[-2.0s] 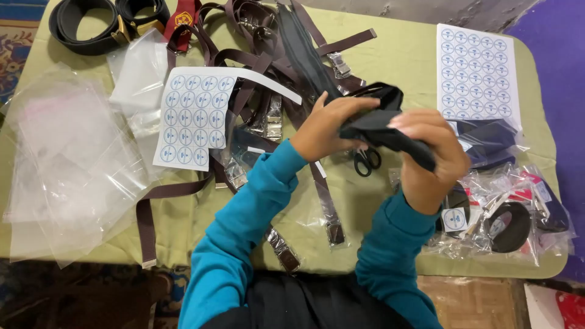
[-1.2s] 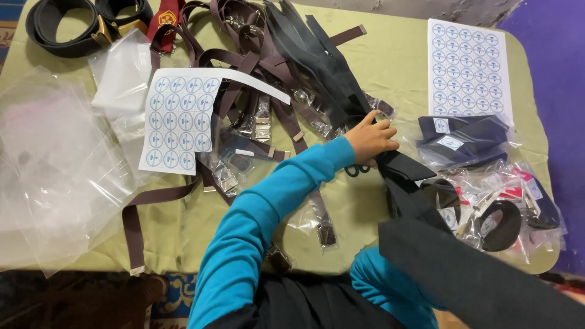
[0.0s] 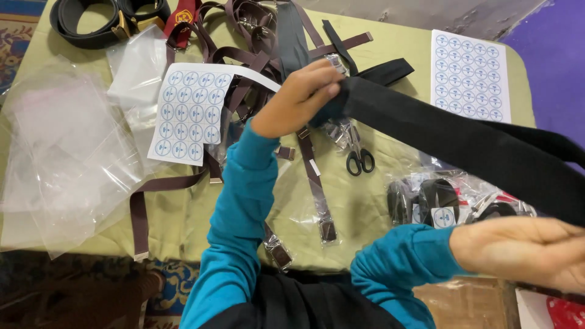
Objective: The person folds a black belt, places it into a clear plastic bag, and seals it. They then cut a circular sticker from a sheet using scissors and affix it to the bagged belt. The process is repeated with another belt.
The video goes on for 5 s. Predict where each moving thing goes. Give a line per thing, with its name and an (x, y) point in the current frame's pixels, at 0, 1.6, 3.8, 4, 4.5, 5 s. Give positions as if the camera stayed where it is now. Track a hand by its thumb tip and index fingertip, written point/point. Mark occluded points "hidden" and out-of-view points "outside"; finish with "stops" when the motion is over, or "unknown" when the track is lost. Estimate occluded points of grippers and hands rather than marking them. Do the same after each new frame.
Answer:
black necktie: (448, 135) (455, 201) (410, 202) (429, 185) (437, 211) (312, 177)
left hand: (338, 81)/(344, 87) (360, 186)/(372, 173) (292, 151)/(308, 128) (342, 203)/(367, 153) (366, 176)/(384, 175) (257, 107)/(279, 98)

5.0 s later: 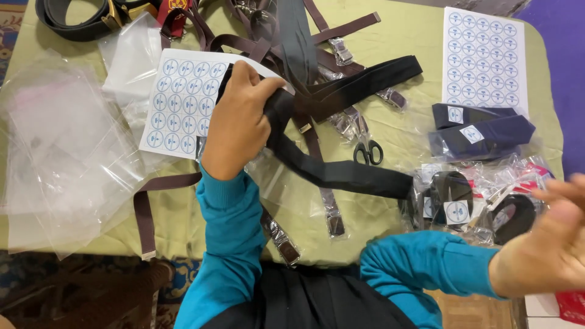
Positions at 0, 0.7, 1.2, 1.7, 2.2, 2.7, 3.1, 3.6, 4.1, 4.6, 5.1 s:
black necktie: (320, 171) (300, 109) (308, 120) (315, 129) (383, 162) (372, 106) (342, 156) (336, 161) (341, 106) (306, 99) (320, 93)
left hand: (260, 98)/(283, 88) (248, 33)/(237, 21) unknown
right hand: (573, 199)/(581, 187) (322, 156)/(332, 140) (333, 139)/(332, 98) (358, 180)/(330, 178) (437, 184)/(394, 172) (420, 149)/(402, 145) (376, 171)/(364, 182) (377, 162)/(355, 167) (346, 93)/(334, 83) (325, 94)/(325, 88) (332, 126)/(323, 103)

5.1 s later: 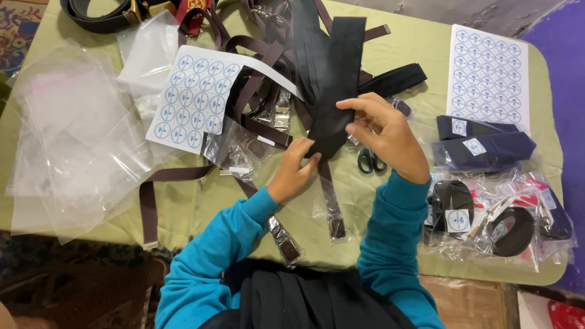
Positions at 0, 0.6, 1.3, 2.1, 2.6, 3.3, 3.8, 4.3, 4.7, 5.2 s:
black necktie: (335, 96) (315, 117) (317, 132) (316, 140) (312, 143) (322, 150) (346, 152) (338, 154) (338, 158) (360, 159)
left hand: (318, 152)/(322, 148) (300, 138)/(296, 122) (319, 153)/(331, 144) (319, 154)/(331, 143) (315, 149)/(324, 145) (326, 160)/(337, 156) (346, 193)/(352, 173) (339, 177)/(344, 171) (342, 181)/(346, 178) (342, 198)/(353, 196)
right hand: (347, 128)/(340, 105) (334, 167)/(329, 158) (327, 189)/(313, 176) (324, 192)/(310, 186) (315, 204)/(300, 199) (322, 226)/(314, 216) (357, 139)/(374, 124) (360, 140)/(378, 120) (351, 153)/(367, 136) (382, 145)/(395, 123)

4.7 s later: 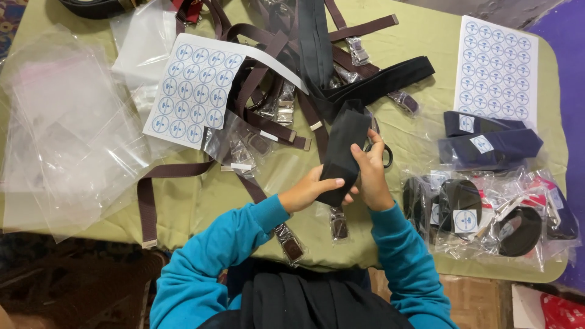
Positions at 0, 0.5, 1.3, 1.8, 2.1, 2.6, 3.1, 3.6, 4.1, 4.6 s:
black necktie: (344, 155) (366, 157) (389, 150) (336, 175) (334, 166) (328, 162) (309, 165) (295, 151) (331, 166) (376, 136)
narrow clear plastic bag: (285, 172) (285, 172) (285, 172) (285, 172) (285, 172) (285, 172) (285, 172) (285, 172) (285, 172) (277, 159)
left hand: (348, 180)/(351, 177) (346, 197)/(358, 195) (339, 190)/(351, 184) (340, 205)/(338, 176) (334, 188)/(322, 153) (324, 154)/(322, 142) (305, 140)/(331, 136) (286, 125)/(303, 118) (308, 146)/(324, 126) (323, 179)/(328, 164)
right hand: (357, 151)/(373, 133) (390, 143)/(404, 121) (413, 145)/(411, 130) (343, 186)/(344, 167) (328, 189)/(327, 172) (334, 183)/(343, 154) (317, 190)/(318, 176) (316, 189)/(306, 172) (333, 177)/(328, 153) (377, 151)/(389, 126)

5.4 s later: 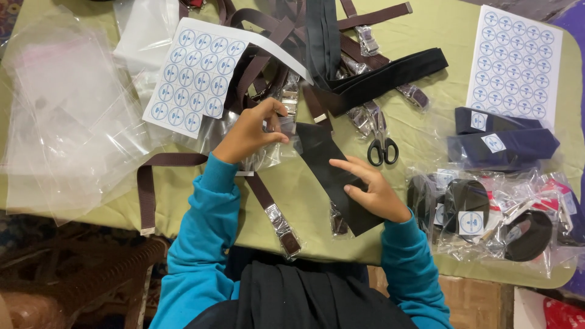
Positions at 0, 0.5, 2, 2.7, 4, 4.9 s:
black necktie: (336, 178) (337, 185) (352, 168) (337, 180) (333, 177) (329, 167)
narrow clear plastic bag: (251, 139) (252, 140) (252, 143) (239, 145) (272, 118) (306, 120)
left hand: (289, 144)/(286, 118) (284, 155)/(281, 128) (286, 157)/(280, 142) (288, 152)/(286, 131) (336, 163)/(332, 150) (324, 146)/(315, 130)
right hand: (349, 188)/(334, 162) (354, 193)/(334, 171) (365, 185)/(352, 159) (360, 188)/(337, 169) (348, 177)/(357, 169) (334, 176)/(336, 147)

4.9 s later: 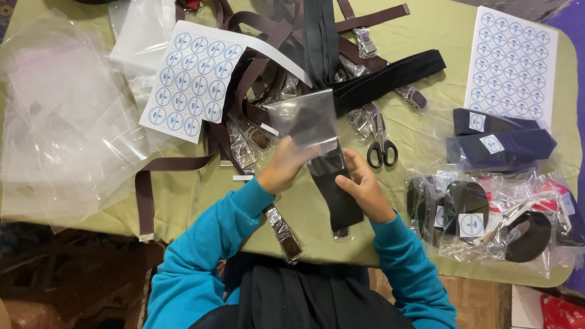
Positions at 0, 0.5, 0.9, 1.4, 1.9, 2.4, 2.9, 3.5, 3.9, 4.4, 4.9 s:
black necktie: (327, 169) (297, 138) (313, 123) (307, 118) (316, 112) (316, 117) (313, 116) (301, 108) (297, 101) (422, 98) (425, 103)
narrow clear plastic bag: (306, 126) (282, 111) (303, 99) (291, 91) (309, 103) (313, 113) (316, 122) (299, 99) (295, 98) (415, 104) (412, 107)
partly cut sticker sheet: (191, 80) (191, 80) (191, 80) (191, 80) (191, 80) (191, 80) (191, 80) (191, 80) (191, 80) (194, 78) (207, 53)
left hand: (322, 148)/(313, 132) (303, 122)/(301, 111) (330, 154)/(328, 138) (324, 142)/(321, 127) (339, 168)/(336, 146) (316, 135)/(321, 127) (327, 150)/(317, 124) (316, 140)/(303, 103) (306, 132)/(293, 99) (242, 98)/(239, 85) (210, 91)/(212, 83)
right hand: (333, 178)/(335, 150) (331, 179)/(328, 160) (337, 172)/(342, 153) (333, 176)/(344, 145) (336, 168)/(343, 148) (336, 168)/(347, 175) (336, 166)/(339, 169) (336, 191)/(350, 142) (339, 176)/(331, 157) (381, 153)/(420, 132) (378, 161)/(383, 146)

